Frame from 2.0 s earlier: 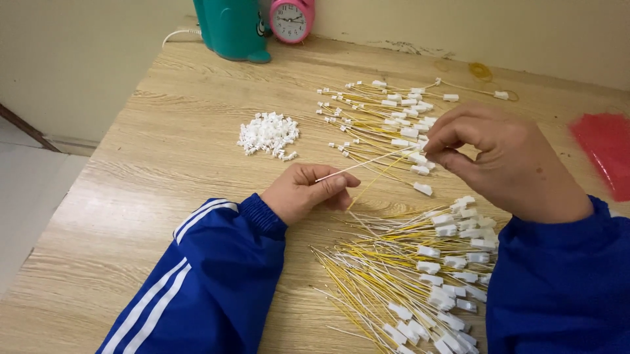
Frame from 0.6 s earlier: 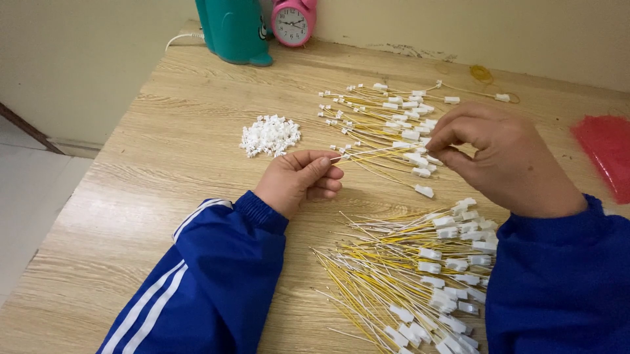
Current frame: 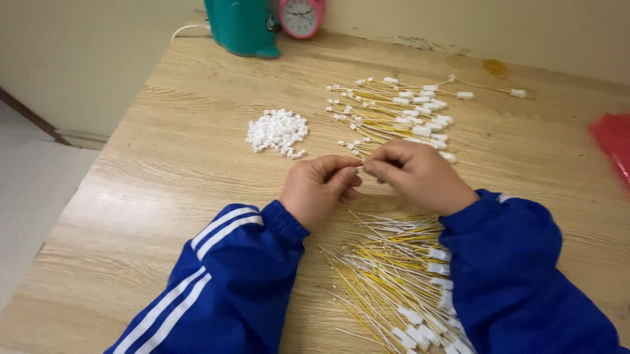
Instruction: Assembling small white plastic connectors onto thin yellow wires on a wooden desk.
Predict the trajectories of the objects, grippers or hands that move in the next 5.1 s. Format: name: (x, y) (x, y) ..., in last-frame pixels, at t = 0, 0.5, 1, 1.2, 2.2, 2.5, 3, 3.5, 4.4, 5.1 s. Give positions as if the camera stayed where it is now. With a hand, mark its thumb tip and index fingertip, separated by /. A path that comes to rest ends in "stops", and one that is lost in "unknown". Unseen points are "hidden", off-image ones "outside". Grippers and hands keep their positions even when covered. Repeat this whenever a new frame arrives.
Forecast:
yellow and white wire pair with plug: (362, 166) (363, 160) (363, 177) (364, 175) (385, 166) (384, 166) (384, 169) (381, 171) (359, 161) (363, 160)
left hand: (354, 169)/(359, 164) (278, 136)/(279, 129) (306, 152)/(302, 151) (309, 145)/(306, 143) (339, 148)/(347, 157) (340, 148)/(348, 157) (343, 149)/(348, 162) (345, 153)/(348, 163) (333, 146)/(339, 158) (339, 150)/(343, 162)
right hand: (366, 165)/(365, 170) (372, 166)/(369, 162) (367, 174)/(365, 168) (367, 173)/(366, 167) (370, 160)/(370, 160) (372, 157)/(371, 161) (375, 160)/(370, 168) (369, 163)/(367, 169) (357, 186)/(356, 187) (369, 158)/(374, 170)

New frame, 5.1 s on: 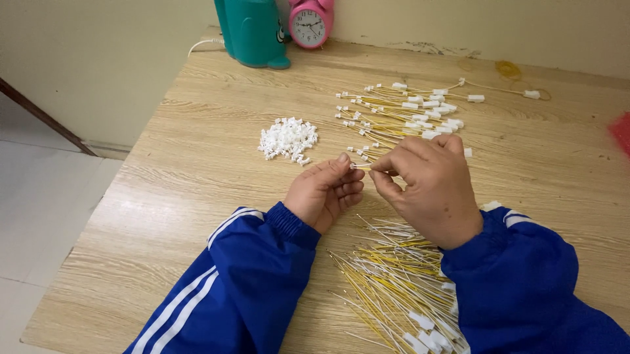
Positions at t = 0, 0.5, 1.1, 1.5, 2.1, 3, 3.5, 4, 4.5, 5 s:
yellow and white wire pair with plug: (370, 166) (370, 166) (371, 166) (370, 166) (368, 164) (370, 164) (371, 165) (366, 170) (381, 148) hidden
small white connector: (352, 165) (353, 166) (354, 167) (353, 167) (353, 167) (353, 168) (355, 169) (355, 169) (355, 149) hidden
left hand: (347, 156)/(351, 168) (347, 158)/(353, 170) (347, 159)/(354, 170) (347, 158)/(354, 170) (347, 159)/(351, 169) (348, 160)/(353, 171) (349, 162)/(352, 173) (349, 164)/(351, 172) (340, 152)/(342, 153) (361, 174)/(362, 166)
right hand: (376, 164)/(381, 176) (374, 164)/(380, 174) (373, 166)/(380, 175) (374, 165)/(379, 175) (373, 163)/(378, 173) (378, 166)/(381, 175) (378, 166)/(383, 175) (370, 167)/(378, 176) (384, 154)/(384, 149) (438, 192)/(441, 188)

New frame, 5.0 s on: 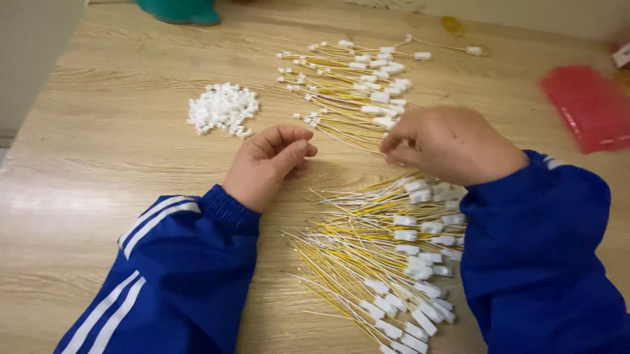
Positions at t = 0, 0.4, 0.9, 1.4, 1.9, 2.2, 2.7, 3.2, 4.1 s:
yellow and white wire pair with plug: hidden hidden hidden (406, 148) (340, 137) (343, 136) (347, 132) (320, 132) (312, 142)
left hand: (307, 144)/(309, 135) (350, 204)/(354, 186) (342, 212)/(349, 205) (343, 195)/(348, 192) (292, 129)/(314, 137) (300, 141)/(307, 138) (299, 143)/(305, 135) (303, 143)/(304, 133) (242, 130)/(243, 121)
right hand: (387, 157)/(390, 152) (430, 169)/(424, 160) (433, 164)/(426, 157) (453, 139)/(445, 133) (388, 127)/(385, 120) (398, 124)/(393, 112) (400, 123)/(393, 109) (327, 135)/(324, 130) (322, 146)/(321, 143)

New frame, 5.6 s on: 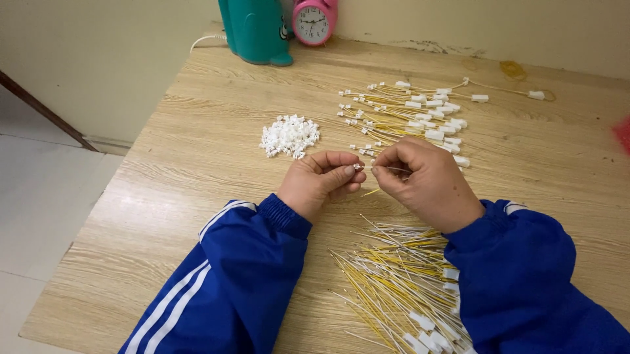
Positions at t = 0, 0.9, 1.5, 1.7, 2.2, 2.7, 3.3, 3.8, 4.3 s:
yellow and white wire pair with plug: (390, 170) (389, 171) (388, 174) (386, 175) (369, 165) stops

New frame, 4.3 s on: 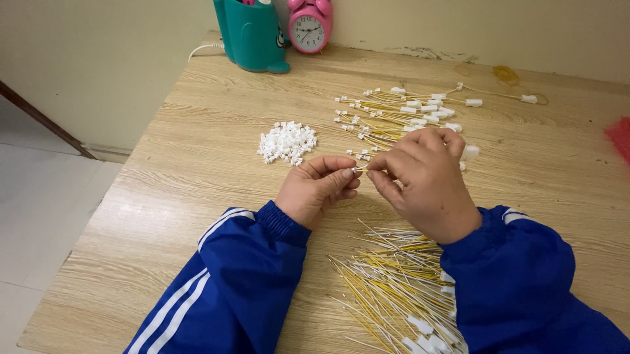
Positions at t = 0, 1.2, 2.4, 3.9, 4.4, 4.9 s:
yellow and white wire pair with plug: (367, 167) (402, 144) hidden hidden hidden hidden
yellow and white wire pair with plug: hidden hidden (433, 198) (382, 154) (383, 161) (384, 161)
small white connector: (354, 169) (363, 139) hidden hidden hidden hidden
left hand: (351, 172)/(352, 164) (349, 172)/(344, 147) (363, 191)/(368, 176) (333, 152)/(346, 156) (335, 161)/(344, 159) (339, 166)/(348, 167)
right hand: (373, 166)/(374, 171) (405, 145)/(409, 148) (484, 203)/(484, 190) (421, 161)/(413, 149) (427, 162)/(420, 151) (430, 163)/(422, 152)

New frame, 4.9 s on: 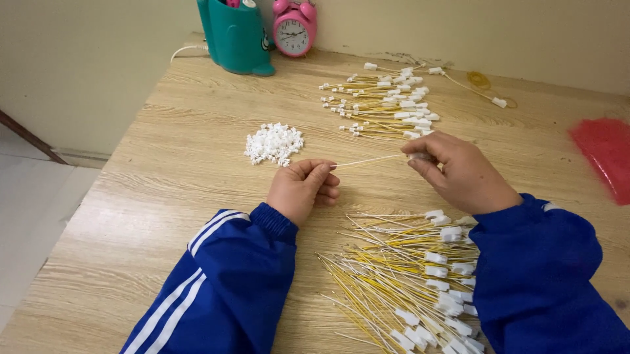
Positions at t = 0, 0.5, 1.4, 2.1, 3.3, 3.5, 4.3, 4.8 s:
yellow and white wire pair with plug: (369, 160) (342, 171) (347, 168) (347, 174) (370, 162) (368, 165) stops
left hand: (326, 166)/(335, 167) (334, 171)/(339, 172) (284, 168)/(288, 160) (289, 173)/(290, 169) (330, 161)/(334, 154) (332, 162)/(337, 155) (335, 165)/(338, 158) (336, 167)/(340, 158)
right hand: (413, 161)/(405, 151) (345, 169)/(344, 172) (357, 172)/(356, 169) (350, 176)/(348, 171) (357, 158)/(357, 156) stops

